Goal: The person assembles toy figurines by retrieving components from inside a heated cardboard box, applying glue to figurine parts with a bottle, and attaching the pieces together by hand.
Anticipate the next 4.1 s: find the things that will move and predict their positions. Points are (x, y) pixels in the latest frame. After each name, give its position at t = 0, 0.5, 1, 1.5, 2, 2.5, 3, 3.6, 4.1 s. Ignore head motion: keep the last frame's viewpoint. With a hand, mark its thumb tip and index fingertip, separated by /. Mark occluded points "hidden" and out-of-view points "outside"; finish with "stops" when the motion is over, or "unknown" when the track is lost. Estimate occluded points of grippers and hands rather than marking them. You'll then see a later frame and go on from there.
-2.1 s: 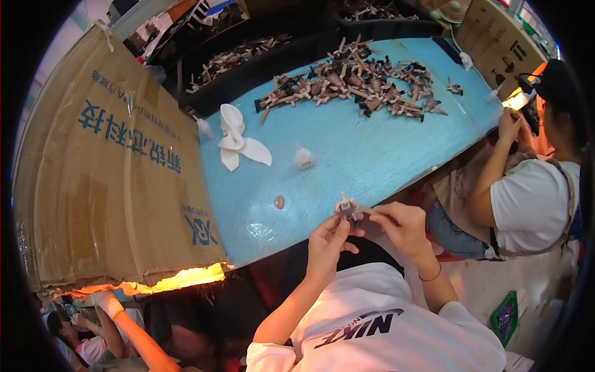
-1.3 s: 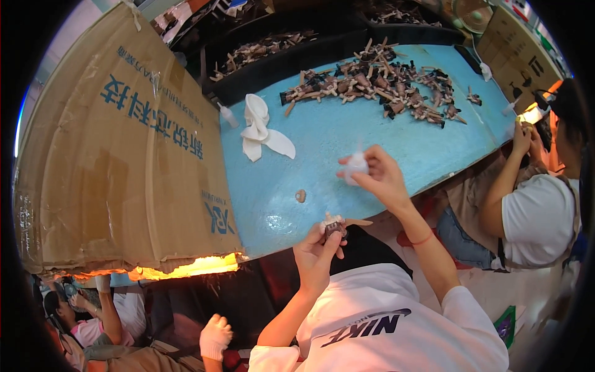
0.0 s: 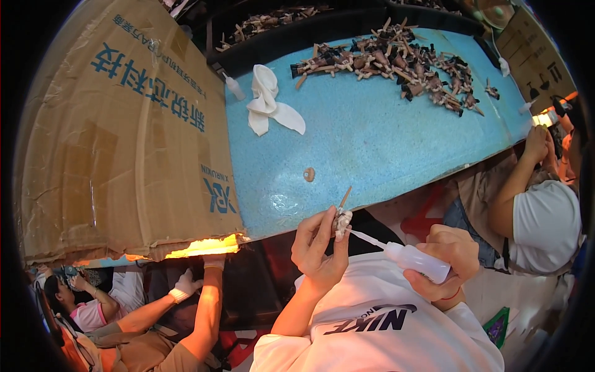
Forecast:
translucent glue bottle with long nozzle: (416, 260) (415, 262) (415, 263) (422, 261) (416, 263) (419, 265) (420, 268) (408, 274) (411, 272)

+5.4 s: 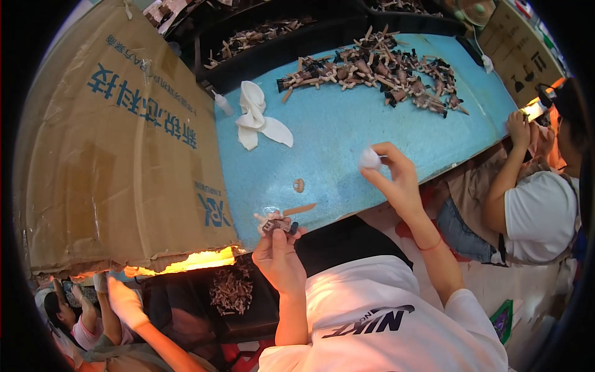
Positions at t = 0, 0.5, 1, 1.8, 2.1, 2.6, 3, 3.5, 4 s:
translucent glue bottle with long nozzle: (369, 160) (343, 142) stops
toy figurine with tan sword: (277, 224) (258, 227) (279, 231) (299, 236) (298, 238) (302, 231) (312, 237) (321, 239) (320, 236)
small round tan toy part: (298, 185) (298, 185) (314, 195) (306, 242) (306, 242) (310, 238) (320, 245) (330, 248) (329, 246)
left hand: (276, 234)/(276, 221) (259, 235)/(255, 221) (284, 234)/(270, 223) (296, 243)/(284, 229) (296, 244)/(286, 230) (298, 243)/(289, 219) (311, 254)/(303, 224) (320, 256)/(314, 225) (321, 254)/(312, 221)
right hand: (365, 174)/(367, 157) (350, 174)/(344, 162) (323, 196)/(310, 189) (314, 239)/(309, 230) (312, 238)/(312, 231) (314, 237)/(317, 225) (327, 240)/(328, 232) (333, 248)/(324, 203) (330, 245)/(318, 194)

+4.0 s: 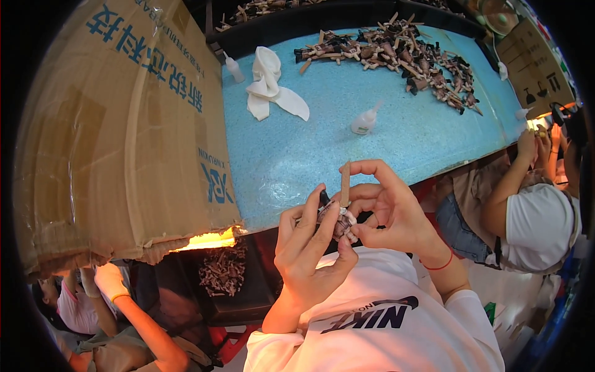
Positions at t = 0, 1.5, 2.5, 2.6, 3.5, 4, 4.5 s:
toy figurine with tan sword: (341, 220) (348, 227) (359, 235) (360, 236) (371, 236) (374, 234) (368, 231)
small round tan toy part: (351, 232) (330, 227) (358, 252) (359, 253) (376, 250) hidden hidden
left hand: (337, 240)/(335, 203) (300, 222)/(346, 209) (375, 264)/(357, 209) (376, 262)/(358, 209) (361, 251)/(365, 211) (364, 247)/(369, 210) (366, 244)/(367, 211)
right hand: (351, 232)/(343, 174) (356, 243)/(363, 216) (378, 252)/(387, 210) (378, 253)/(387, 206) (380, 245)/(384, 199) (381, 245)/(392, 191) (374, 242)/(381, 185)

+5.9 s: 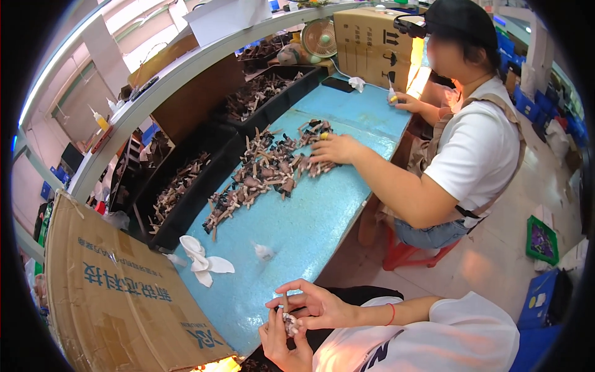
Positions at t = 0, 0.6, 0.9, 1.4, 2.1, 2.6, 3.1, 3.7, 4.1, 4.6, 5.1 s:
toy figurine with tan sword: (289, 323) (296, 322) (295, 322) (290, 326) (286, 321) (269, 311) (152, 191) hidden hidden hidden hidden
small round tan toy part: hidden hidden (302, 329) (272, 330) (270, 321) hidden hidden hidden hidden hidden hidden
left hand: (299, 326)/(281, 311) (305, 325)/(283, 310) (309, 325)/(284, 308) (259, 337)/(290, 309) (260, 322)/(287, 303) (240, 319)/(264, 298) (157, 206)/(166, 200) (256, 321)/(256, 315) (204, 364)/(206, 360) (170, 349)/(171, 349) (163, 342)/(163, 342)
right hand: (296, 327)/(277, 294) (306, 327)/(284, 287) (309, 324)/(283, 285) (316, 314)/(297, 274) (314, 316)/(292, 287) (311, 311)/(290, 280) (326, 301)/(306, 276) (323, 286)/(309, 279) (315, 291)/(309, 293) (309, 294)/(303, 295) (307, 301)/(300, 303)

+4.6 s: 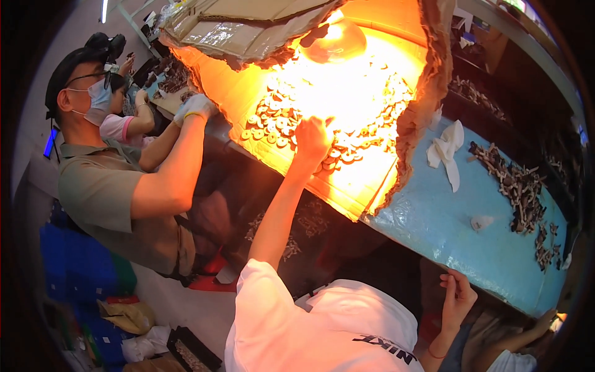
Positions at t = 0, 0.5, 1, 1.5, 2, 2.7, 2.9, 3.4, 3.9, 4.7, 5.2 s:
translucent glue bottle with long nozzle: (481, 223) (481, 223) (481, 223) (481, 223) (481, 223) (481, 223) (481, 223) (481, 223) (481, 223) (488, 228) (510, 252)
small round tan toy part: hidden hidden hidden (397, 246) (419, 236) (444, 223) stops
toy figurine with tan sword: hidden hidden hidden hidden hidden hidden hidden (528, 211) (476, 270) (459, 242) (459, 241)
left hand: (326, 124)/(326, 125) (331, 114)/(329, 114) (323, 117)/(319, 120) (391, 240)/(400, 235) (437, 221)/(437, 217) (434, 249)/(444, 245) (438, 257)/(449, 253) (445, 271)/(455, 270) (466, 277)/(473, 259) (460, 255)/(463, 243) (461, 251)/(462, 239)
right hand: (453, 278)/(450, 272) (443, 276)/(441, 269) (436, 277)/(435, 270) (442, 274)/(444, 269) (509, 218)/(509, 214) (516, 195)/(517, 188) (515, 188)/(515, 181) (532, 213)/(534, 210) (492, 265)/(490, 261) (486, 230)/(490, 220) (514, 255)/(514, 246)

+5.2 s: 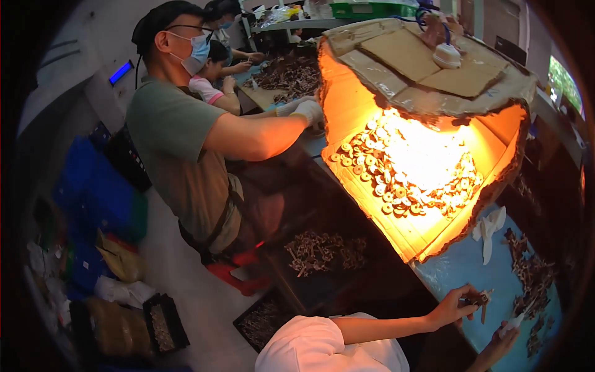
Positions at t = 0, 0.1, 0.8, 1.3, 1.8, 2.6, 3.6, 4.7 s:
translucent glue bottle with long nozzle: (511, 325) (514, 327) (496, 352) (486, 354) (486, 354) (482, 357) (478, 362) (480, 363)
toy figurine with tan sword: (477, 299) (475, 298) (458, 309) (458, 308) (458, 310) (454, 315) stops
left hand: (476, 307)/(479, 299) (475, 307)/(478, 298) (452, 313)/(457, 301) (454, 312)/(459, 300) (453, 315)/(457, 303) (449, 318)/(455, 307) (448, 327)/(456, 311) (449, 325)/(452, 312)
right hand: (515, 327)/(516, 321) (519, 331)/(518, 324) (491, 360)/(493, 355) (469, 354)/(487, 351) (468, 354)/(487, 350) (466, 356)/(484, 352) (463, 359)/(480, 358) (463, 361)/(482, 359)

